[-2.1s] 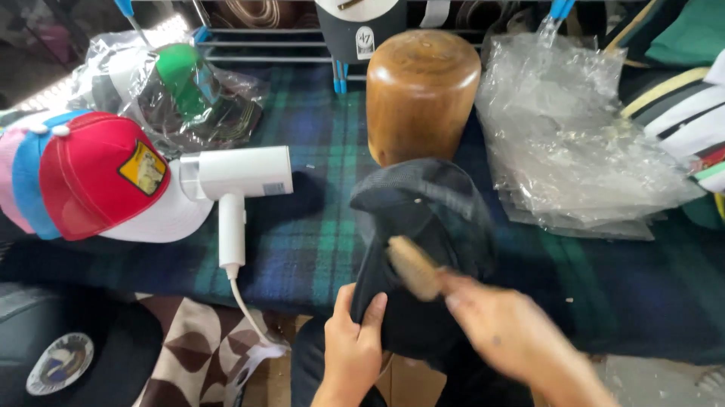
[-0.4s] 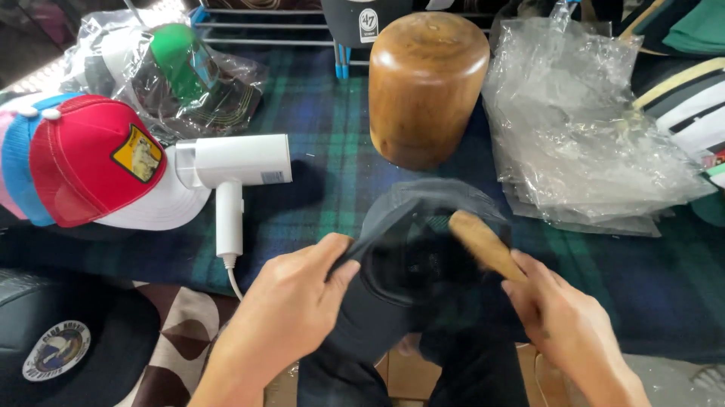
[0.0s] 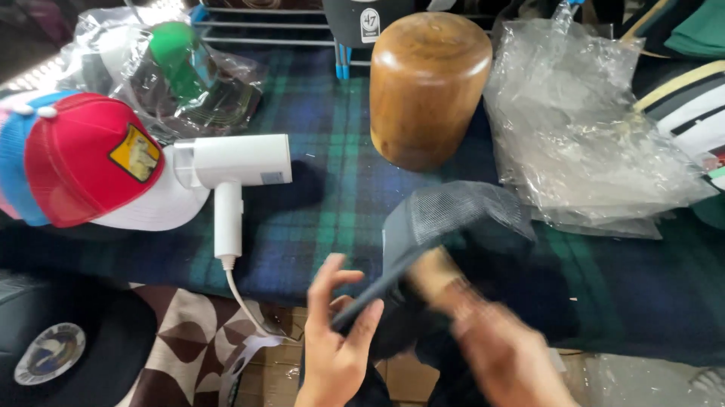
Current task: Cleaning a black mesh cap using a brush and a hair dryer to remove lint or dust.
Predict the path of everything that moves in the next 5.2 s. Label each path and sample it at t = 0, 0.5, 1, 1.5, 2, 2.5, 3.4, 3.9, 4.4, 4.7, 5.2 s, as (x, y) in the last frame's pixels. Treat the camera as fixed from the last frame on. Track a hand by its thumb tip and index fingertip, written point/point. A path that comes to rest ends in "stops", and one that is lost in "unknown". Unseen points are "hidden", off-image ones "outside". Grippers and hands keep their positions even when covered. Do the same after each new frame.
black mesh cap with round patch: (442, 251) (432, 252) (428, 261) (405, 244) (421, 244) (424, 249) (428, 251) (405, 257) (417, 238) (417, 242) (415, 236)
wooden bristle brush: (442, 283) (491, 263) (493, 254) (470, 268) (427, 288) (482, 261) (472, 252) (491, 267) (421, 272) (417, 295) (483, 238)
left hand: (374, 305)/(340, 264) (390, 341)/(335, 261) (376, 292)/(357, 284) (363, 281)/(361, 265) (371, 286)/(364, 264) (370, 285)/(364, 258) (374, 287)/(365, 260) (360, 279)/(361, 263) (367, 273)/(365, 260) (364, 275)/(361, 261) (361, 244)/(361, 244)
right hand: (467, 332)/(460, 289) (512, 305)/(501, 263) (512, 310)/(504, 275) (517, 332)/(499, 302) (492, 328)/(471, 299) (514, 325)/(507, 294) (501, 309)/(485, 267) (527, 332)/(526, 314) (478, 312)/(465, 299) (484, 331)/(455, 303) (507, 295)/(495, 264)

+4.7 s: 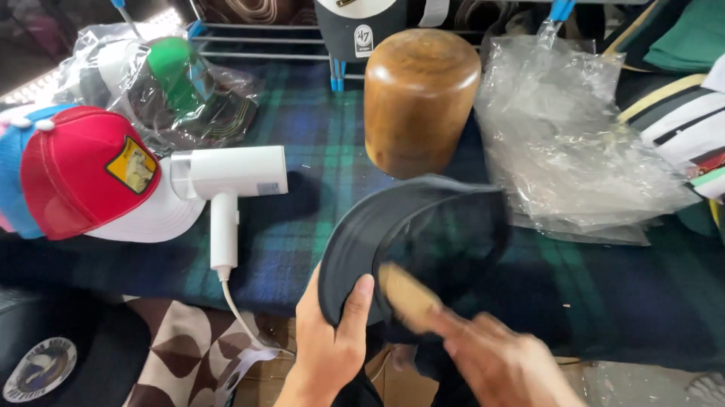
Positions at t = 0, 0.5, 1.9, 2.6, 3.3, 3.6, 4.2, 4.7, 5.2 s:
black mesh cap with round patch: (413, 249) (411, 243) (431, 225) (448, 224) (440, 222) (437, 225) (447, 222) (450, 225) (452, 225)
wooden bristle brush: (413, 302) (477, 245) (446, 246) (442, 321) (429, 277) (474, 284) (447, 275) (459, 297) (459, 255)
left hand: (362, 281)/(359, 268) (359, 252)/(359, 251) (394, 207)/(398, 204) (433, 192)/(435, 176) (415, 188)/(409, 175) (409, 185)/(411, 178) (419, 193)/(423, 179) (421, 194)/(426, 173) (433, 197)/(437, 174)
right hand: (480, 337)/(451, 309) (502, 301)/(489, 270) (487, 311)/(474, 297) (500, 347)/(473, 320) (470, 311)/(450, 287) (518, 330)/(496, 301) (489, 324)/(492, 315) (508, 342)/(492, 322) (499, 301)/(494, 295)

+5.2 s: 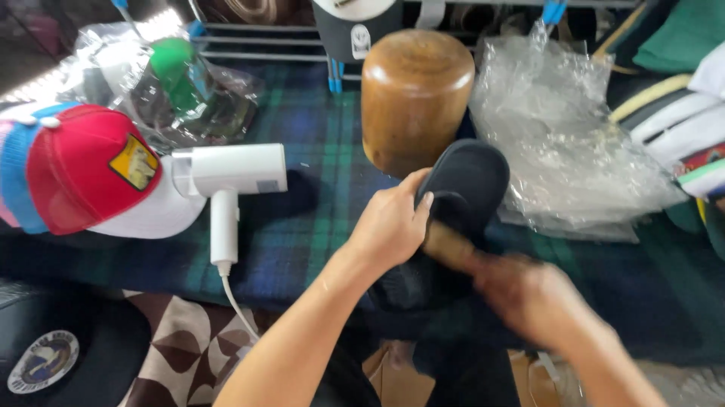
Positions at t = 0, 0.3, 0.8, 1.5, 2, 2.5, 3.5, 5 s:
black mesh cap with round patch: (447, 220) (450, 221) (442, 232) (432, 232) (435, 191) (439, 251) (445, 244) (406, 219)
wooden bristle brush: (455, 251) (447, 250) (460, 323) (472, 252) (477, 260) (479, 232) (480, 219) (452, 267)
left hand: (429, 193)/(434, 171) (425, 191)/(427, 169) (420, 195)/(422, 172) (411, 195)/(414, 179) (384, 234)/(358, 215) (396, 288)/(383, 253) (403, 290)/(367, 246) (381, 261)/(372, 273)
right hand: (494, 295)/(489, 290) (467, 289)/(464, 289) (516, 347)/(493, 322) (507, 310)/(494, 291) (510, 311)/(507, 270) (504, 282)/(498, 247) (486, 250)/(494, 255) (468, 316)/(468, 319)

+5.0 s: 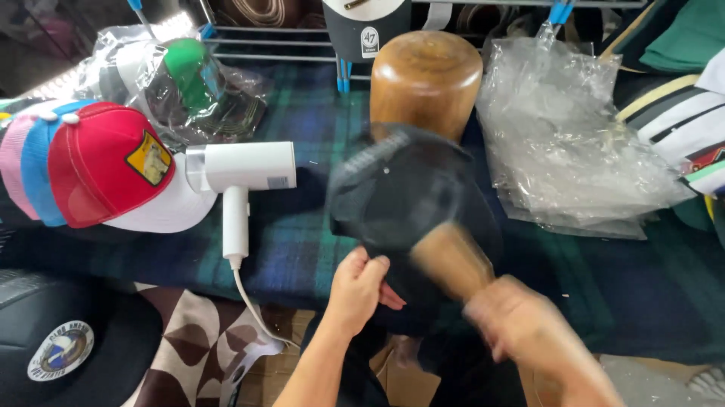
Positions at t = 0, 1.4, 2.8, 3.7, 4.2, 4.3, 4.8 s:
black mesh cap with round patch: (410, 215) (420, 212) (422, 237) (427, 244) (418, 250) (419, 240) (399, 245)
wooden bristle brush: (455, 262) (494, 266) (440, 252) (472, 242) (474, 228) (459, 239) (475, 245)
left hand: (386, 256)/(377, 268) (384, 263)/(374, 273) (382, 280)/(365, 250) (430, 324)/(367, 268) (371, 289)/(369, 284) (377, 290)/(372, 280) (353, 287)/(350, 281)
right hand: (472, 310)/(471, 314) (507, 318)/(509, 337) (467, 275)/(464, 270) (489, 255)/(486, 256) (489, 284)/(480, 258) (479, 294)/(471, 257) (500, 311)/(491, 283)

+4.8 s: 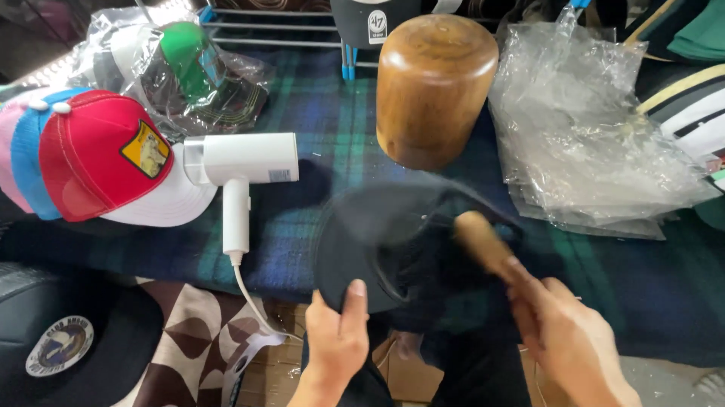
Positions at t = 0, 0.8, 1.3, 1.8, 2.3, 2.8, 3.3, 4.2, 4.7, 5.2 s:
black mesh cap with round patch: (408, 246) (420, 250) (433, 226) (434, 224) (409, 212) (474, 264) (445, 192) (444, 80) (455, 97) (462, 194)
wooden bristle brush: (487, 246) (429, 286) (455, 239) (464, 247) (548, 251) (584, 257) hidden hidden hidden (626, 298)
wooden hat block: (435, 90) (435, 90) (435, 90) (435, 90) (435, 90) (435, 90) (435, 90) (384, 106) hidden hidden
left hand: (359, 289)/(355, 282) (368, 279)/(363, 258) (392, 231)/(392, 205) (394, 193)/(390, 179) (351, 197)/(359, 205) (420, 303)/(435, 292) (345, 201)/(346, 155) (374, 57)/(388, 52) (365, 63)/(386, 61) (343, 175)/(366, 160)
right hand: (511, 317)/(503, 287) (477, 329)/(469, 298) (490, 285)/(474, 256) (498, 293)/(484, 278) (569, 281)/(559, 282) (557, 232)/(535, 222) (512, 140)/(509, 115) (500, 54)/(489, 48) (533, 72)/(525, 62) (549, 224)/(547, 175)

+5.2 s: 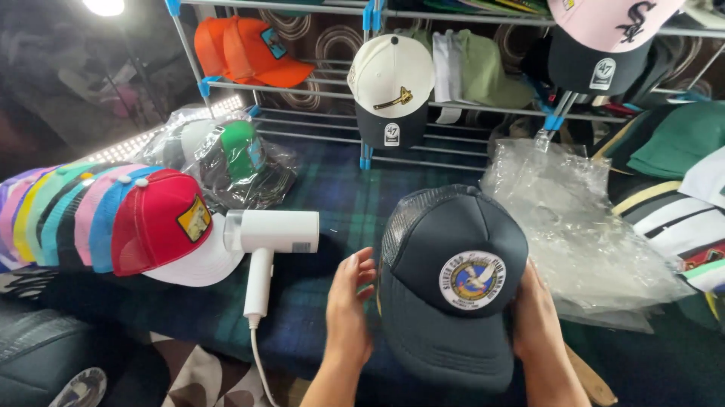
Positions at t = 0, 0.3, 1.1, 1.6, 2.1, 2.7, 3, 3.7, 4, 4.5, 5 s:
black mesh cap with round patch: (453, 283) (446, 290) (447, 298) (445, 301) (448, 299) (450, 295) (450, 291) (454, 286) (450, 284) (452, 292) (455, 297)
wooden bristle brush: (589, 379) (589, 379) (589, 379) (589, 379) (540, 317) (611, 299) (521, 246) (485, 216) (516, 243) stops
left hand: (358, 261)/(376, 250) (386, 318)/(375, 283) (424, 207)/(425, 217) (403, 358)/(372, 314) (413, 351)/(388, 317) (513, 312)/(493, 278) (498, 314)/(481, 286) (491, 307)/(474, 286) stops
right hand: (531, 313)/(525, 270) (496, 327)/(508, 296) (489, 227)/(476, 210) (480, 246)/(471, 226) (546, 345)/(554, 338) (618, 354)/(646, 336) (563, 294)/(549, 249) (528, 231)/(505, 210) (510, 239)/(493, 242) (502, 229)/(492, 240) (515, 228)/(496, 230)

